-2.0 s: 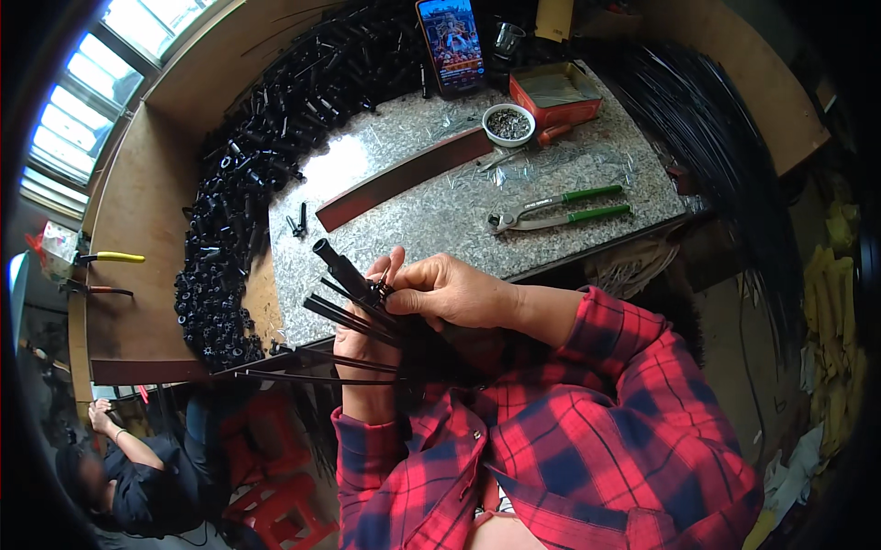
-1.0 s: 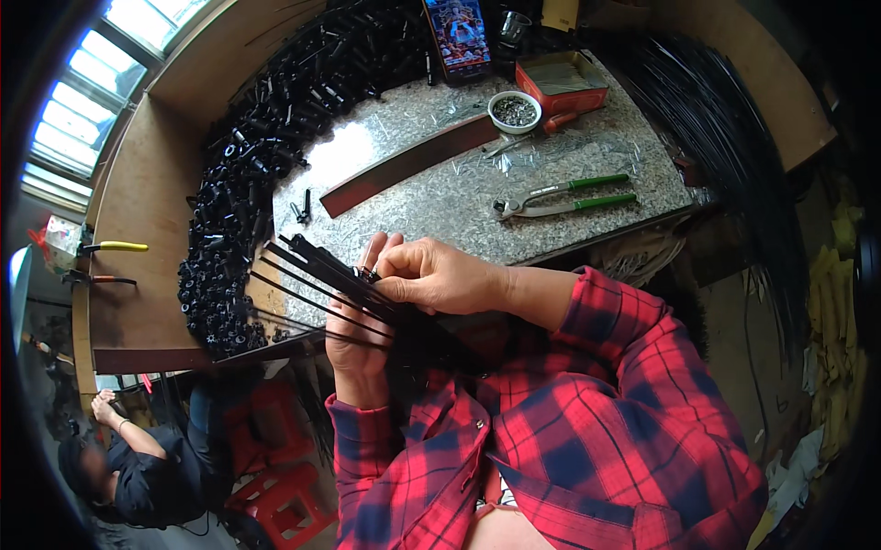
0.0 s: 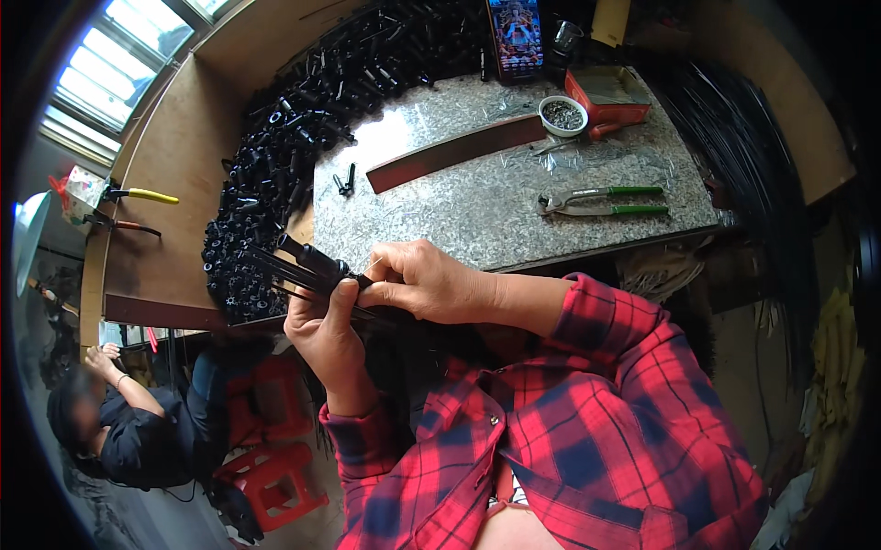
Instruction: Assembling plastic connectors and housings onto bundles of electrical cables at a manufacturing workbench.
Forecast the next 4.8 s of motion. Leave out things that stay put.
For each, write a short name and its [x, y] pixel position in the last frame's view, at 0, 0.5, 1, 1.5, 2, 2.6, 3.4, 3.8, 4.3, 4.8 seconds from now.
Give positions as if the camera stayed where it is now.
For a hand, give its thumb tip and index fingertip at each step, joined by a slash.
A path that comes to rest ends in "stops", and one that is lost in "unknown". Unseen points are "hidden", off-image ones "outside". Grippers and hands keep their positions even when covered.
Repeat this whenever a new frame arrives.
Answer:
black rod bundle with plastic connector: [339, 276] [343, 283] [334, 268] [335, 281] [329, 282] [326, 294] [321, 295] [324, 297] [323, 301] [320, 306]
left hand: [350, 279]/[333, 269] [345, 296]/[333, 270] [342, 284]/[320, 251] [342, 290]/[318, 260] [337, 286]/[327, 271] [341, 303]/[321, 278] [332, 310]/[319, 282] [340, 311]/[320, 284] [341, 315]/[318, 288] [336, 317]/[315, 294]
right hand: [367, 299]/[386, 287] [372, 300]/[388, 297] [359, 287]/[377, 288] [359, 294]/[376, 294] [353, 287]/[371, 287] [352, 297]/[367, 296] [349, 304]/[366, 298] [352, 303]/[367, 301] [348, 306]/[367, 308] [343, 306]/[361, 301]

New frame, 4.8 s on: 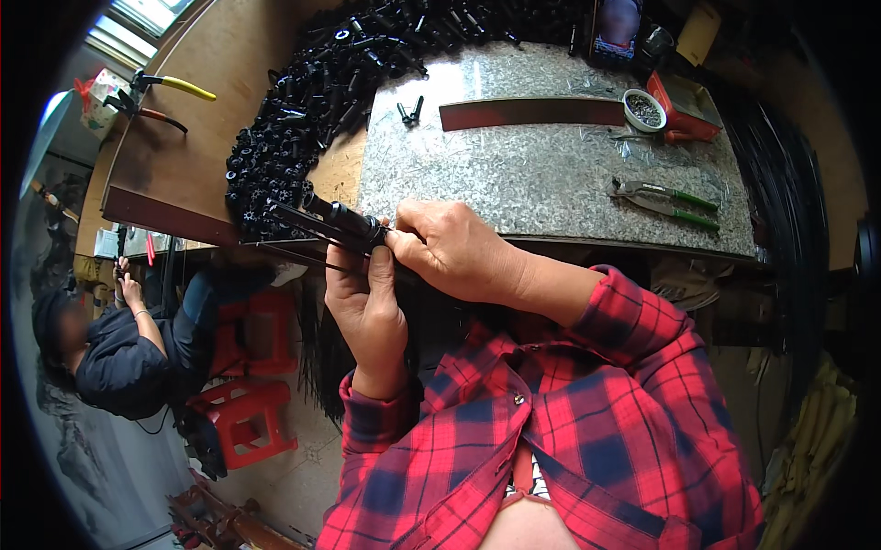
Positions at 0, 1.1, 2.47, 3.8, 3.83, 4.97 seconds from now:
black rod bundle with plastic connector: [366, 232] [358, 232] [349, 243] [343, 260] stops
left hand: [383, 248]/[363, 218] [364, 244]/[350, 217] [357, 257]/[342, 227] [371, 252]/[344, 235] [370, 252]/[345, 236] [373, 257]/[347, 242]
right hand: [394, 237]/[412, 237] [384, 246]/[403, 248] [378, 257]/[395, 254] [385, 265]/[398, 258] [385, 266]/[399, 258] [390, 272]/[384, 267]

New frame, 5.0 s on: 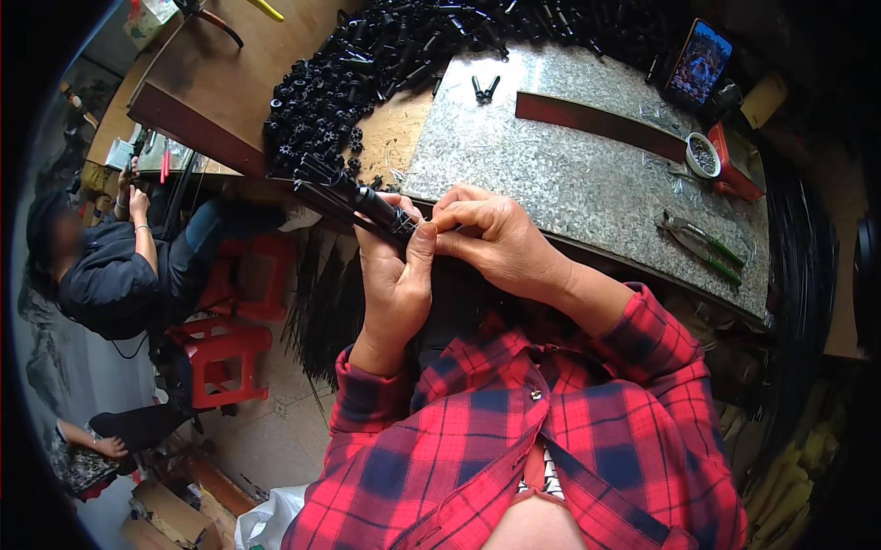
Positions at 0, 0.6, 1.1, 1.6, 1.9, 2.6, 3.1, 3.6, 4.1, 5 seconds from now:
black rod bundle with plastic connector: [394, 221] [393, 227] [396, 230] [394, 231] [391, 230] [409, 244] [418, 250] [416, 256] [412, 257] [486, 243]
left hand: [426, 223]/[401, 199] [427, 221]/[407, 206] [433, 223]/[411, 211] [435, 224]/[410, 212] [435, 223]/[408, 209] [461, 234]/[431, 220] [467, 248]/[432, 226] [461, 245]/[435, 227] [464, 249]/[439, 229] [542, 244]/[527, 243]
right hand: [437, 242]/[432, 236] [436, 238]/[449, 235] [434, 243]/[445, 236] [430, 248]/[431, 260] [433, 243]/[429, 256] [437, 251]/[443, 245] [447, 254]/[450, 247] [467, 276]/[442, 259] [457, 268]/[445, 265] [541, 275]/[516, 248]

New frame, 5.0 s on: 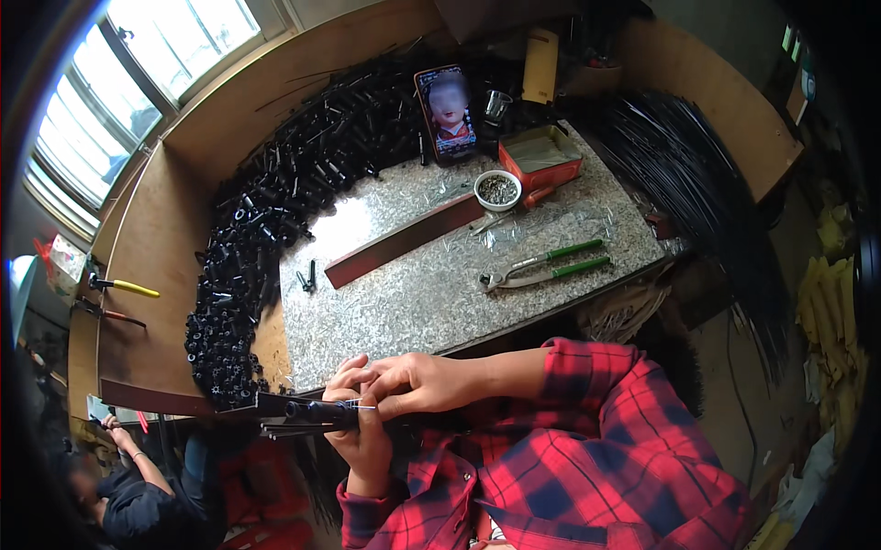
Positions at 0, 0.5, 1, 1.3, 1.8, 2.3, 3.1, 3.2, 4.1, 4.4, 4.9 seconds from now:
black rod bundle with plastic connector: [335, 415] [344, 397] [331, 388] [330, 393] [319, 397] [314, 409] [321, 397] [320, 396] [305, 417] [312, 413] [345, 411]
green-handled pincers: [541, 268] [541, 268] [541, 268] [541, 268] [541, 268] [541, 268] [539, 270] [537, 269] [538, 270] [508, 271] [425, 322]
left hand: [368, 395]/[364, 398] [373, 375]/[357, 379] [359, 367]/[347, 366] [357, 368]/[346, 370] [340, 371]/[335, 376] [335, 379]/[335, 385] [353, 373]/[348, 379] [352, 373]/[348, 378] [335, 391]/[327, 399] [344, 387]/[337, 393] [404, 435]/[350, 371]
right hand: [386, 412]/[365, 402] [500, 139]/[454, 130] [499, 141]/[460, 124] [501, 144]/[463, 124] [500, 145]/[467, 137] [505, 142]/[471, 127] [543, 278]/[547, 252] [547, 286]/[550, 260] [554, 278]/[560, 265] [528, 290]/[544, 272] [457, 303]/[459, 286]

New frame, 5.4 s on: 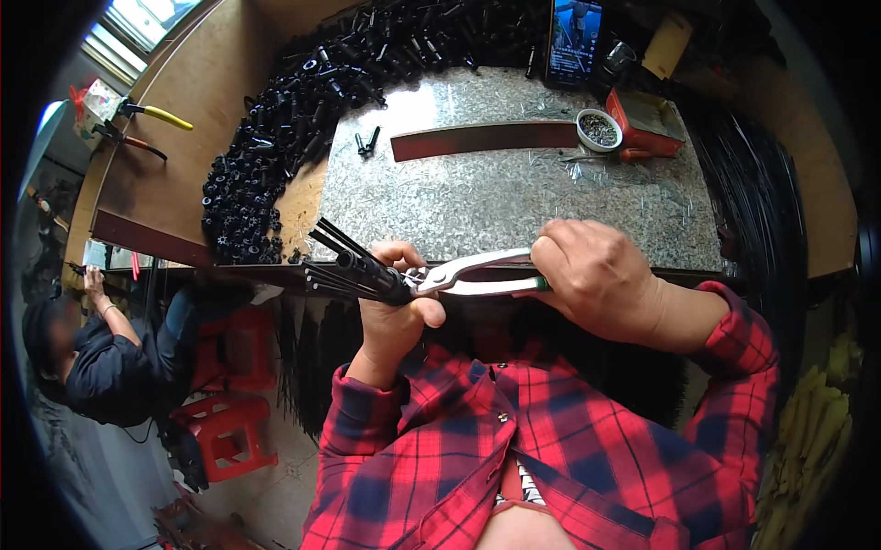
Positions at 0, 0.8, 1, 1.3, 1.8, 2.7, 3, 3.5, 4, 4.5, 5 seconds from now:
black rod bundle with plastic connector: [383, 282] [371, 287] [374, 287] [383, 278] [390, 278] [373, 272] [394, 272] [411, 269] [407, 256] [411, 254] [413, 262]
green-handled pincers: [507, 272] [494, 322] [494, 319] [507, 289] [511, 274] [499, 281] [527, 270] [530, 271] [480, 232] [436, 264] [444, 255]
left hand: [444, 323]/[409, 254] [423, 333]/[418, 268] [424, 329]/[419, 276] [420, 334]/[421, 255] [456, 307]/[431, 259] [428, 308]/[406, 237] [457, 325]/[429, 241] [477, 306]/[424, 258] [432, 282]/[433, 257] [447, 282]/[442, 261] [441, 297]/[453, 279]
right hand: [540, 279]/[557, 260] [526, 339]/[535, 351] [529, 364]/[534, 334] [546, 310]/[555, 295] [541, 301]/[527, 253] [518, 310]/[528, 290] [559, 281]/[564, 237] [561, 270]/[565, 245] [495, 266]/[506, 248] [468, 285]/[472, 259] [462, 275]/[466, 257]

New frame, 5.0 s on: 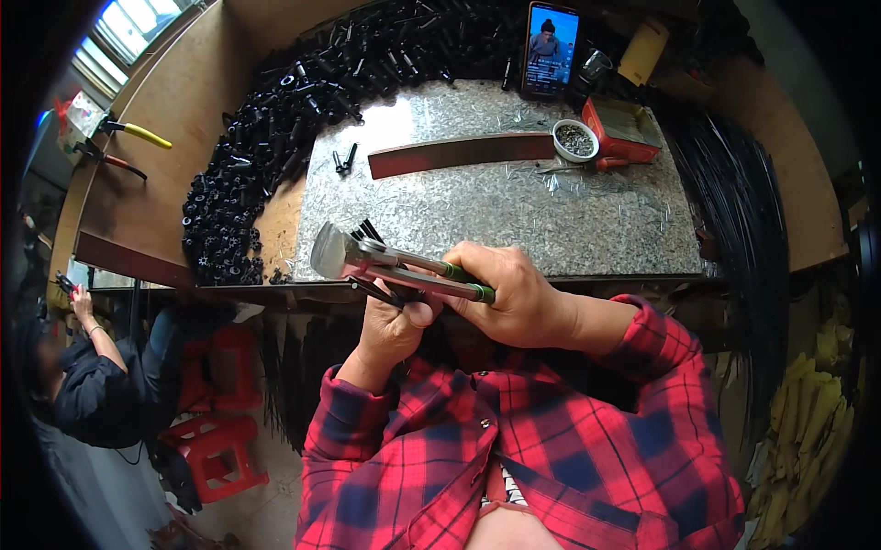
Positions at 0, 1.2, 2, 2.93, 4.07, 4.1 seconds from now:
black rod bundle with plastic connector: [394, 283] [365, 271] [357, 273] [355, 284] [384, 294] [386, 296]
green-handled pincers: [424, 274] [516, 222] [474, 272] [479, 285] [501, 335] [504, 336]
left hand: [423, 318]/[434, 298] [436, 291]/[393, 249] [427, 275]/[393, 250] [422, 316]/[403, 261] [427, 338]/[423, 274] [431, 336]/[425, 276]
right hand: [443, 295]/[446, 276] [548, 219]/[573, 200] [504, 291]/[521, 275] [507, 316]/[530, 288] [529, 339]/[539, 359] [530, 351]/[537, 354]

